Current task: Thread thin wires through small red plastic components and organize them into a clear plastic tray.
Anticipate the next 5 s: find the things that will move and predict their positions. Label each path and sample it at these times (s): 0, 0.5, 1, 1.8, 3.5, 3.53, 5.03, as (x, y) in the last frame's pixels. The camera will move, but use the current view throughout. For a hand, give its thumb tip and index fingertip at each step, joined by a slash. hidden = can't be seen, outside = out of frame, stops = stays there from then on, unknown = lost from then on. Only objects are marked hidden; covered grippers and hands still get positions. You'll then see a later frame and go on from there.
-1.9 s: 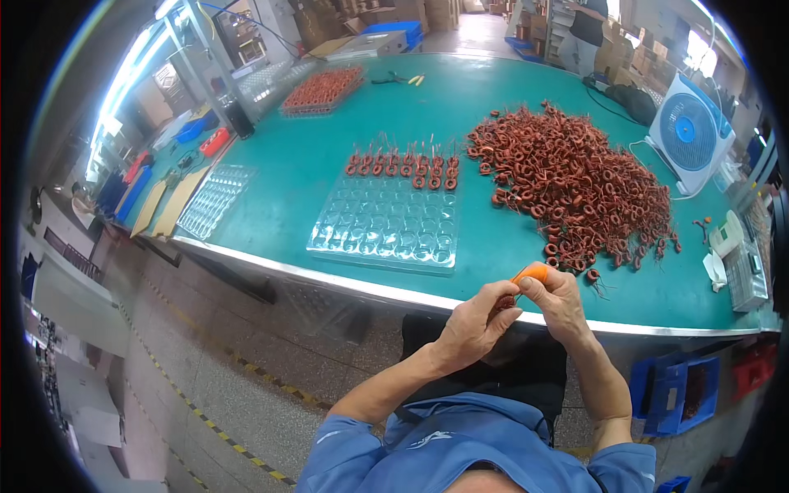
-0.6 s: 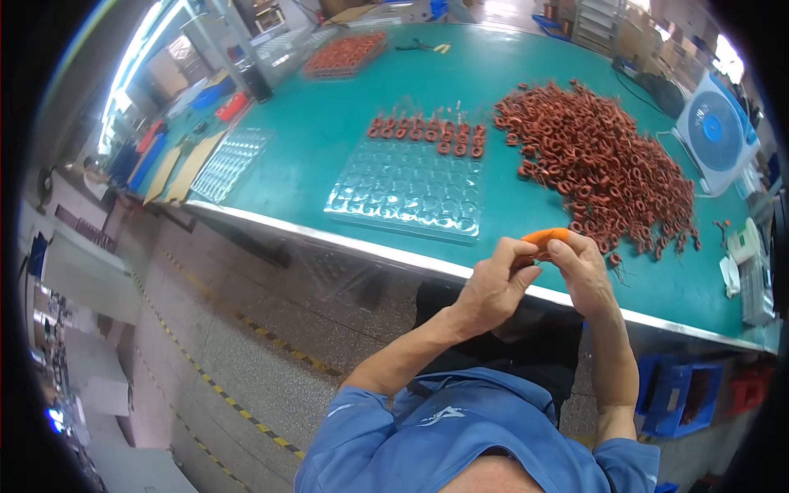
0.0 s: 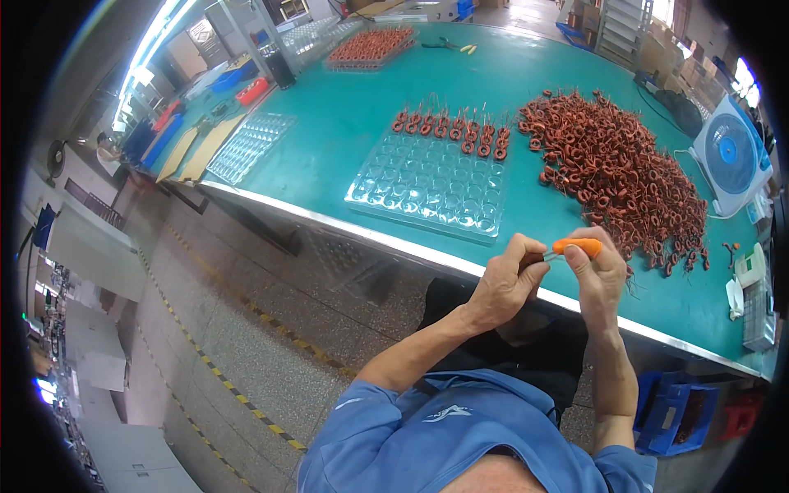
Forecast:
red ring coil with wire leads: (531, 260) (529, 250) (541, 261) (521, 269) (552, 281) (555, 280) (453, 139)
left hand: (542, 263)/(539, 250) (541, 250)/(539, 247) (552, 270)/(554, 250) (518, 252)/(535, 276) (564, 300)/(561, 269) (565, 295)/(563, 269) (464, 206)/(455, 187)
right hand: (567, 247)/(563, 249) (567, 255)/(559, 240) (566, 251)/(552, 256) (561, 240)/(544, 238) (578, 269)/(577, 276) (580, 267)/(578, 275) (466, 131)/(467, 128)

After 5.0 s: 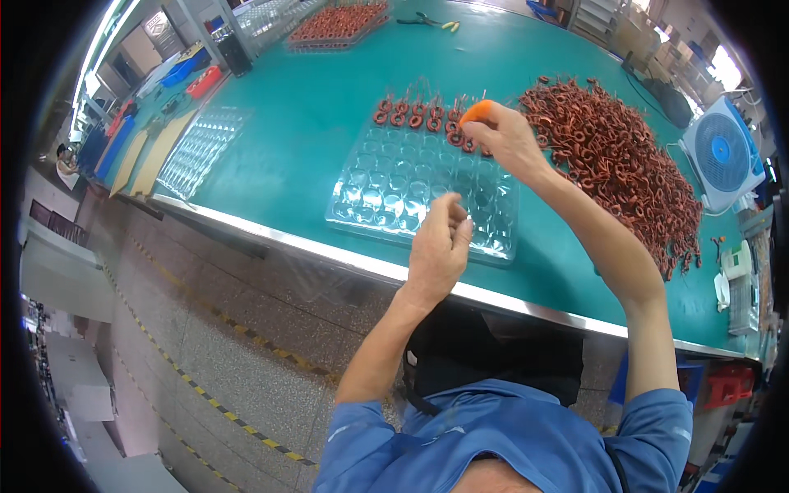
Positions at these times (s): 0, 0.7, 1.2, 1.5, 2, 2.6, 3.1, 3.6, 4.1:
red ring coil with wire leads: (609, 265) (609, 265) (602, 272) (605, 265) (610, 252) (566, 255) (574, 279) (561, 283) (541, 269)
left hand: (472, 221)/(461, 197) (468, 218)/(466, 207) (463, 215)/(462, 207) (462, 213)/(461, 205) (463, 212)/(463, 204) (556, 242)/(563, 244) (563, 263)/(565, 255) (554, 252)/(560, 259) (537, 261)/(534, 235)
right hand: (473, 127)/(471, 122) (571, 199)/(567, 176) (598, 256)/(594, 234) (603, 264)/(596, 250) (613, 233)/(617, 218) (569, 276)/(589, 236) (582, 249)/(571, 239) (586, 257)/(579, 252) (565, 256)/(548, 257)

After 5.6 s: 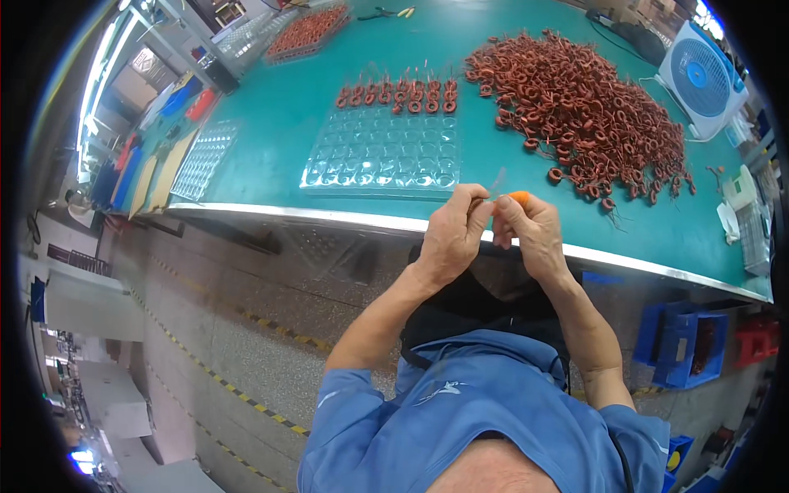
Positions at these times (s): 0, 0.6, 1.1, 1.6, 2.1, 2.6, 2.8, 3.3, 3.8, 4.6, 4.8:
red ring coil with wire leads: (478, 205) (493, 216) (472, 220) (462, 221) (400, 101) (378, 108) stops
red ring coil with wire leads: (555, 175) (555, 175) (555, 175) (555, 175) (555, 175) (555, 175) (555, 175) (541, 169) (504, 168) (531, 184) (505, 178)
left hand: (486, 203)/(482, 192) (503, 229)/(494, 204) (477, 220)/(482, 200) (472, 217)/(478, 206) (425, 171)/(418, 155) (422, 169)/(421, 160) (411, 169)/(411, 161) (421, 170)/(421, 162) (495, 155)/(511, 168) (530, 193)/(524, 172) (509, 180)/(505, 162)
right hand: (506, 195)/(494, 209) (515, 210)/(514, 218) (494, 209)/(483, 189) (488, 208)/(493, 187) (402, 84)/(403, 82) (400, 82)/(404, 70) (482, 105)/(485, 95) (549, 180)/(538, 162) (519, 186)/(515, 159) (533, 174)/(533, 175) (524, 180)/(528, 178)

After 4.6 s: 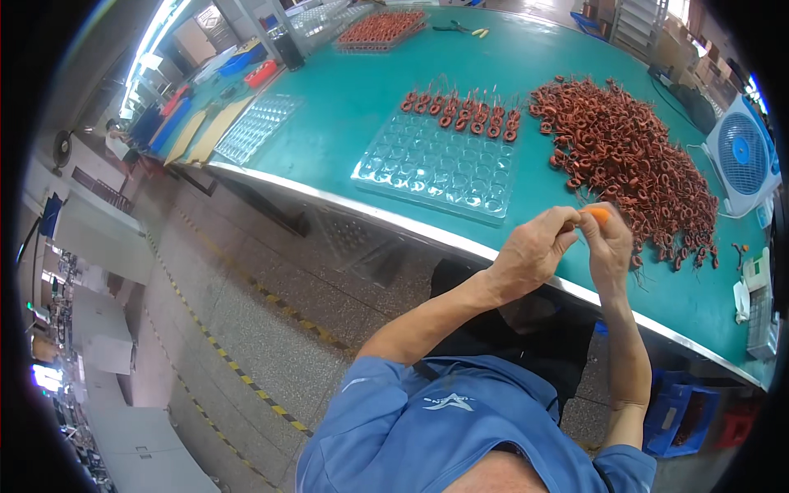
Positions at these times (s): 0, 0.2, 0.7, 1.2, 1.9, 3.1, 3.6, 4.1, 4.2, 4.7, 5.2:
red ring coil with wire leads: (576, 224) (555, 214) (529, 204) (545, 212) (510, 240) (569, 267) (529, 233) (533, 240) (534, 242) (538, 250) (519, 236)
left hand: (573, 233)/(572, 212) (556, 217)/(556, 199) (542, 205)/(545, 203) (551, 223)/(551, 202) (510, 243)/(520, 231) (567, 275)/(570, 255) (544, 238)/(540, 226) (558, 277)/(565, 260) (547, 269)/(552, 253) (534, 252)/(539, 244) (520, 237)/(525, 229)
right hand: (579, 215)/(578, 217) (570, 219)/(574, 219) (569, 214)/(563, 213) (564, 226)/(566, 228) (545, 225)/(530, 232) (584, 250)/(579, 246) (579, 225)/(570, 220) (581, 247)/(572, 258) (564, 246)/(561, 259) (555, 244)/(550, 234) (552, 231)/(546, 227)

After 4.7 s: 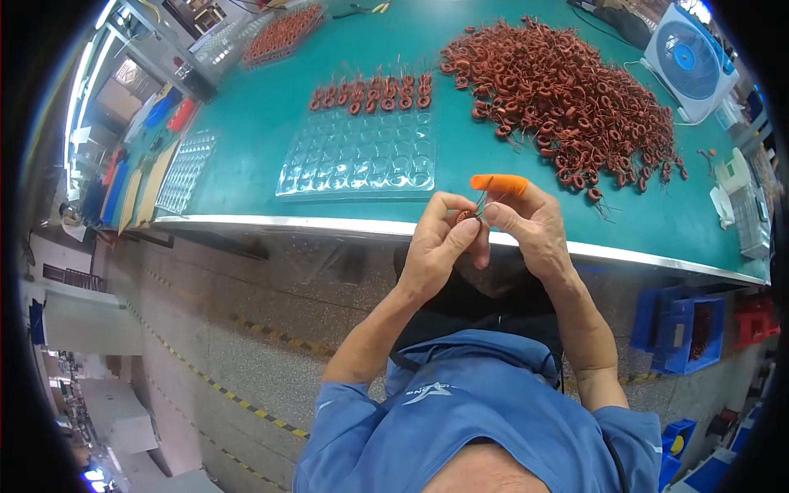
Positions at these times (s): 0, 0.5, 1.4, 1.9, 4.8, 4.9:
red ring coil with wire leads: (467, 218) (450, 209) (398, 117) (351, 110) (315, 120) (315, 120)
left hand: (469, 220)/(474, 209) (450, 207)/(455, 197) (398, 172)/(376, 152) (399, 172)/(394, 161) (495, 169)/(503, 169) (490, 161)/(499, 164)
right hand: (488, 206)/(481, 196) (484, 191)/(479, 188) (393, 93)/(397, 89) (340, 97)/(346, 89) (506, 169)/(513, 162) (503, 172)/(514, 165)

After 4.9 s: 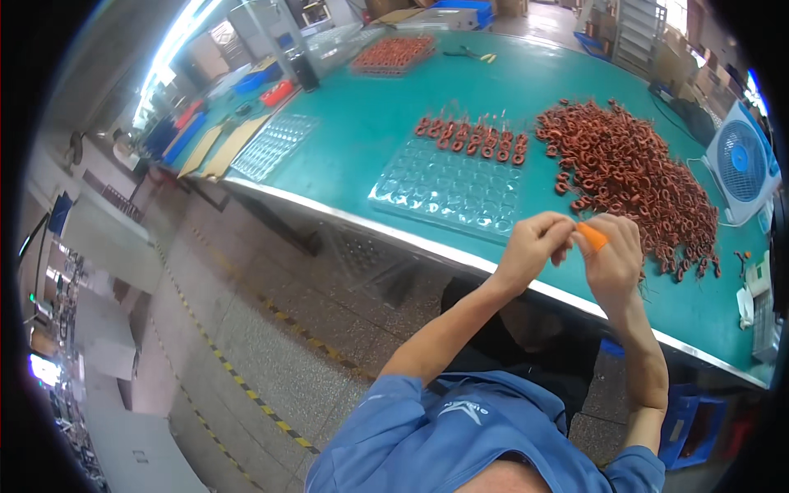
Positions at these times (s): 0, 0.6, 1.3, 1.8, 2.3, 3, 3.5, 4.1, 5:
red ring coil with wire leads: (572, 229) (535, 224) (540, 240) (531, 241) (536, 253) (531, 247) (535, 250) (520, 249) (514, 250)
left hand: (569, 222)/(573, 227) (548, 228)/(551, 213) (541, 234)/(544, 245) (542, 242)/(546, 239) (535, 270)/(539, 251) (524, 257)/(537, 244) (535, 256)/(537, 242) (527, 247)/(528, 229) (507, 242)/(515, 248)
right hand: (579, 233)/(589, 229) (584, 222)/(576, 213) (570, 223)/(558, 229) (573, 224)/(574, 217) (556, 239)/(548, 253) (555, 240)/(546, 250) (549, 245)/(554, 252) (541, 242)/(537, 231) (533, 237)/(527, 231)

